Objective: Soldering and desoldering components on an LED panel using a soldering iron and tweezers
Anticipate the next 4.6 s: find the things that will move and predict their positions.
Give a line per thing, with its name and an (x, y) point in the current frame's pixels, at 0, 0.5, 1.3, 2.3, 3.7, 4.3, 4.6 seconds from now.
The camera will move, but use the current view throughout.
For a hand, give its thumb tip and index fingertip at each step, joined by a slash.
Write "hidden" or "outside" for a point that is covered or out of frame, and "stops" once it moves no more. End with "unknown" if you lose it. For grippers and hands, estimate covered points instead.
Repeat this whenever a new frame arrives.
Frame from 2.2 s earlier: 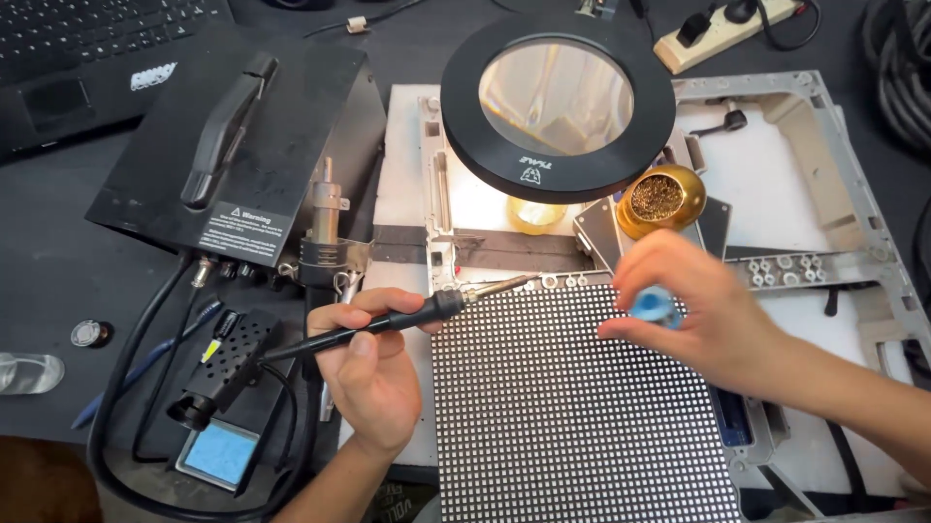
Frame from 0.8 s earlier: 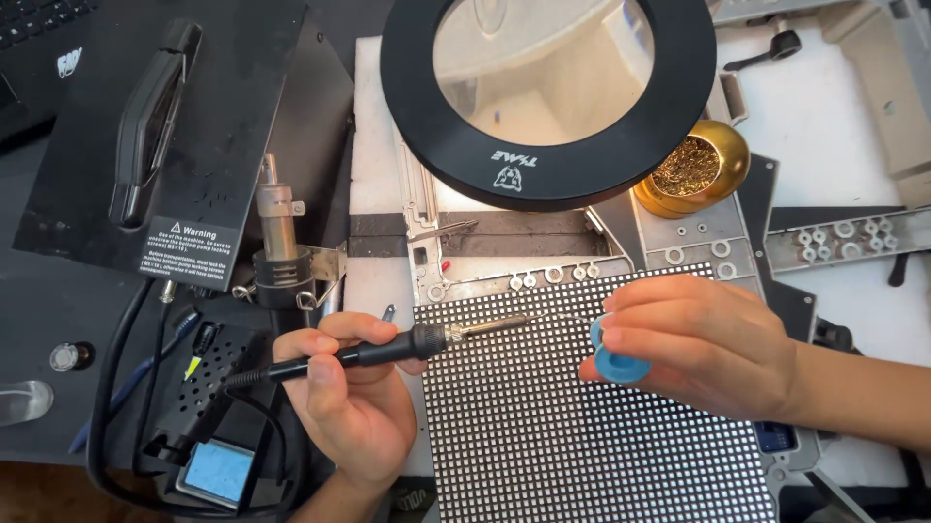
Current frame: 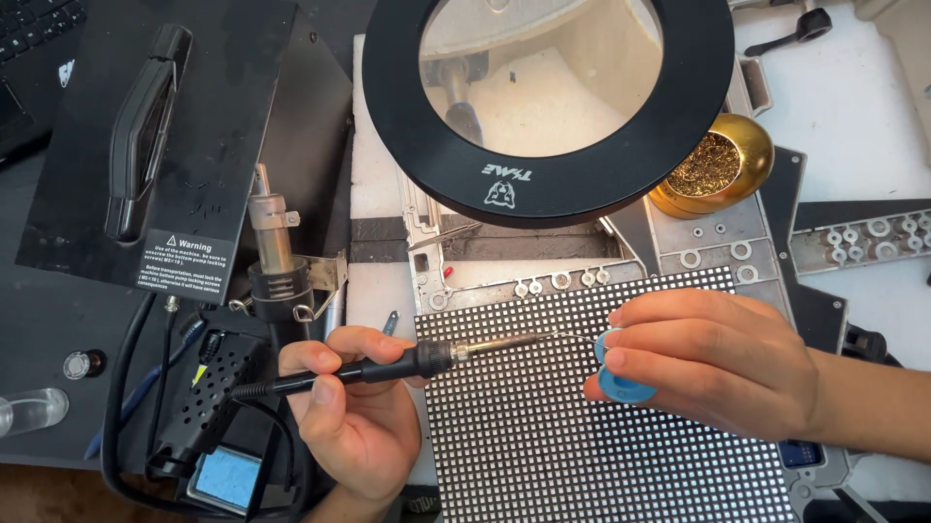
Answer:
black soldering iron: (396, 366) (395, 366) (395, 368) (350, 472) (771, 487) (630, 491) (605, 423)
blue solder wire spool: (623, 375) (623, 373) (628, 374) (736, 251) (734, 243) stops
metal tweezers: (390, 324) (390, 324) (390, 324) (390, 324) (386, 337) (396, 357) (473, 273)
left hand: (327, 377)/(332, 365) (328, 377)/(333, 365) (328, 383)/(333, 369) (303, 512)/(302, 479) (355, 431)/(348, 417) (348, 424)/(350, 404) (438, 313)/(444, 306)
right hand: (588, 392)/(607, 354) (587, 392)/(607, 355) (593, 395)/(616, 357) (736, 286)/(751, 258) outside/(733, 464) outside/(618, 486) (598, 474)/(588, 414)

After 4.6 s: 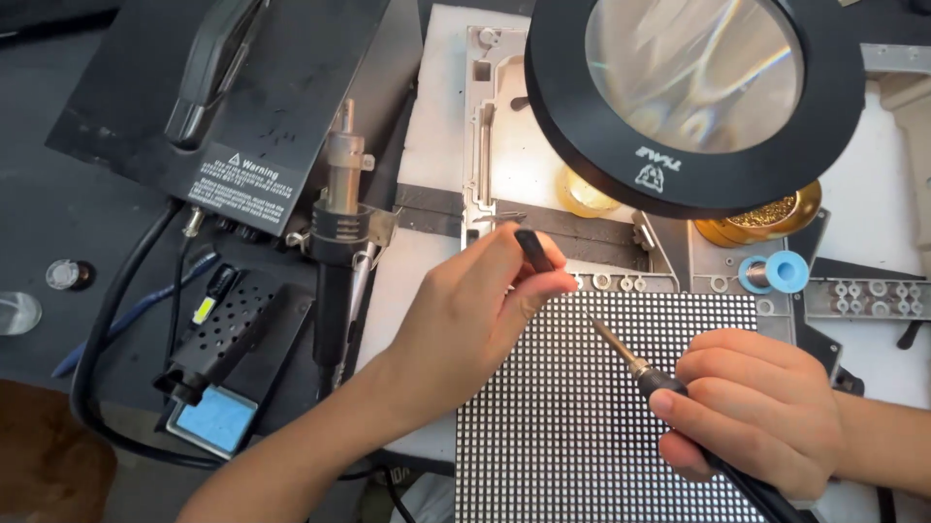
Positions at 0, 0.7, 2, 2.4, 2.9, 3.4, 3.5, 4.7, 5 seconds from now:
black soldering iron: (684, 410) (669, 370) (665, 359) stops
metal tweezers: (535, 257) (550, 273) (551, 281) (553, 284) (556, 286) stops
left hand: (557, 279)/(554, 275) (579, 264)/(559, 264) (583, 259)/(563, 260) (585, 262)/(568, 261) (589, 261)/(572, 260) stops
right hand: (670, 455)/(666, 400) (664, 429)/(659, 369) (664, 410)/(658, 360) (664, 407)/(654, 361) (663, 399)/(650, 360) (658, 407)/(650, 365) stops

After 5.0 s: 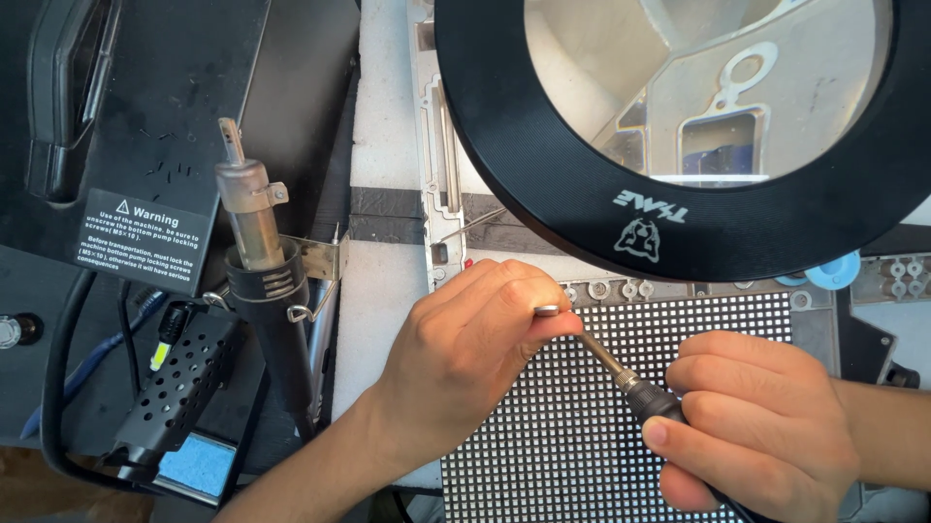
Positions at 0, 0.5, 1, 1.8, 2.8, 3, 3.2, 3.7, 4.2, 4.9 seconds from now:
black soldering iron: (676, 427) (676, 427) (675, 429) (674, 434) (677, 433) (678, 433) (678, 430) (674, 425) (660, 434) (662, 444)
left hand: (570, 323)/(553, 317) (571, 321)/(556, 318) (572, 327)/(556, 319) (574, 326)/(556, 327) (576, 326)/(559, 324) (574, 326)/(559, 325) (576, 325)/(561, 323) (561, 334)/(544, 331) (547, 339)/(532, 337) (548, 343)/(537, 336)
right hand: (676, 497)/(663, 427) (677, 496)/(663, 426) (670, 496)/(660, 428) (670, 497)/(657, 435) (674, 503)/(662, 429) (676, 502)/(665, 432) (674, 502)/(664, 431) (667, 488)/(646, 417) (655, 489)/(636, 423) (655, 502)/(638, 434)

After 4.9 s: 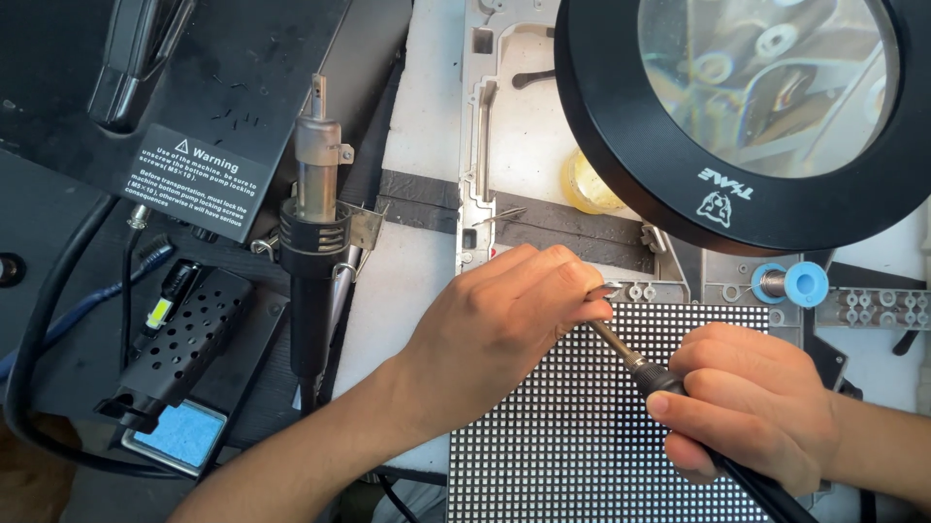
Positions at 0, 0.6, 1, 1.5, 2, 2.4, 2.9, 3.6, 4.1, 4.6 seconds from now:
black soldering iron: (687, 407) (686, 408) (686, 408) (686, 406) (686, 402) (685, 404) (685, 410) (669, 380) (665, 375) (708, 415)
left hand: (604, 306)/(588, 302) (605, 303)/(589, 300) (605, 303)/(590, 300) (605, 303)/(590, 300) (604, 304)/(587, 300) (608, 304)/(589, 300) (606, 303)/(589, 299) (622, 322)/(582, 315) (624, 321)/(584, 316) (620, 305)/(585, 311)
right hand: (680, 456)/(664, 399) (677, 458)/(664, 399) (676, 459)/(663, 402) (680, 454)/(664, 398) (677, 456)/(664, 396) (675, 457)/(661, 397) (674, 459)/(663, 401) (659, 414)/(648, 378) (653, 406)/(648, 373) (684, 455)/(672, 400)

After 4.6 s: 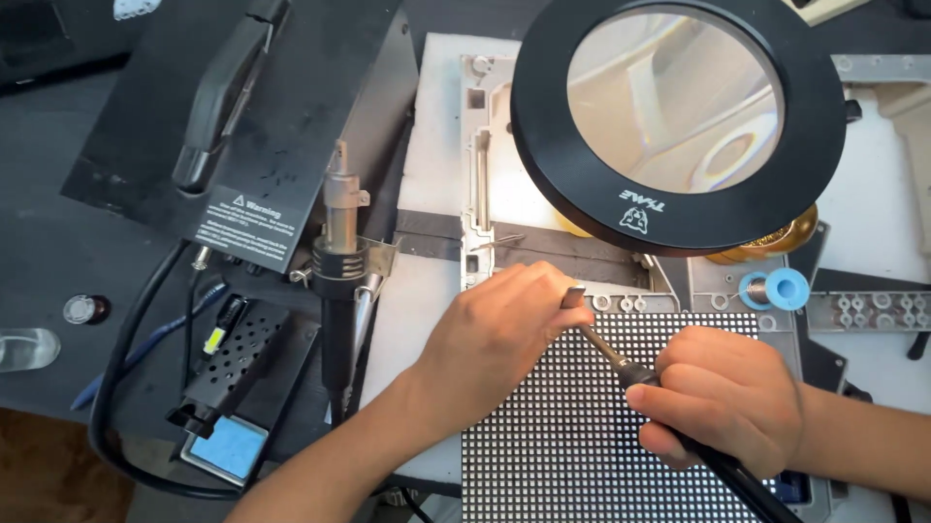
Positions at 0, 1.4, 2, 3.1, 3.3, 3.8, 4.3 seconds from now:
black soldering iron: (669, 404) (666, 403) (666, 404) (662, 405) (659, 404) (674, 391) (689, 379)
metal tweezers: (570, 299) (573, 296) (573, 295) (574, 305) (573, 315) (574, 333) (589, 360)
left hand: (585, 311)/(557, 318) (587, 308)/(554, 318) (586, 308)/(557, 317) (590, 312)/(563, 318) (588, 314)/(561, 319) (590, 326)/(556, 328) (594, 338)/(548, 339)
right hand: (650, 441)/(638, 393) (649, 442)/(639, 391) (645, 441)/(637, 391) (651, 440)/(639, 398) (652, 441)/(641, 400) (667, 422)/(675, 397) (683, 408)/(682, 385)

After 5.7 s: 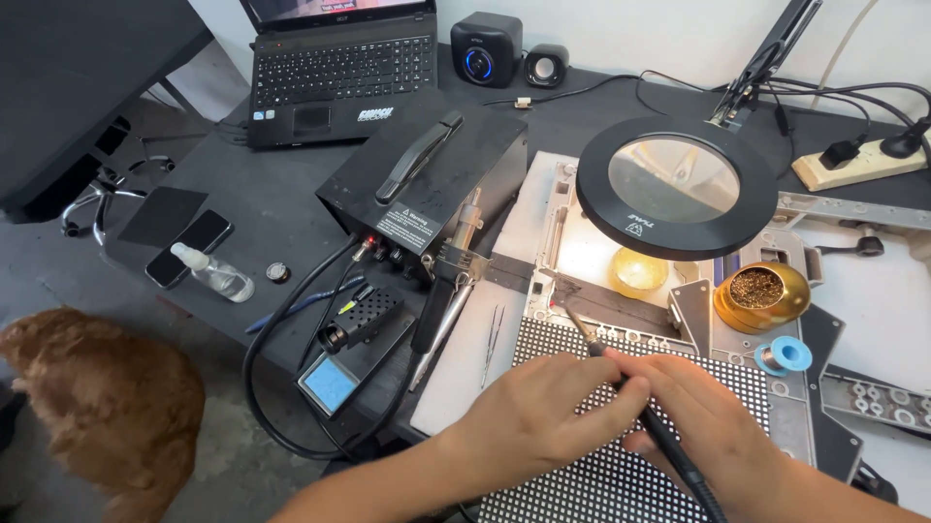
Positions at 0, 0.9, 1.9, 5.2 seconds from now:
black soldering iron: (636, 400) (541, 392) (636, 435) (311, 354)
gold tip cleaner pot with brass wool: (761, 296) (761, 297) (699, 357) (799, 280)
left hand: (623, 411)/(636, 384) (556, 400)/(555, 379) (666, 433)/(668, 417) outside/(335, 521)
right hand: (629, 443)/(614, 360) (742, 330)/(749, 278) (672, 402)/(670, 315) (772, 303)/(793, 239)

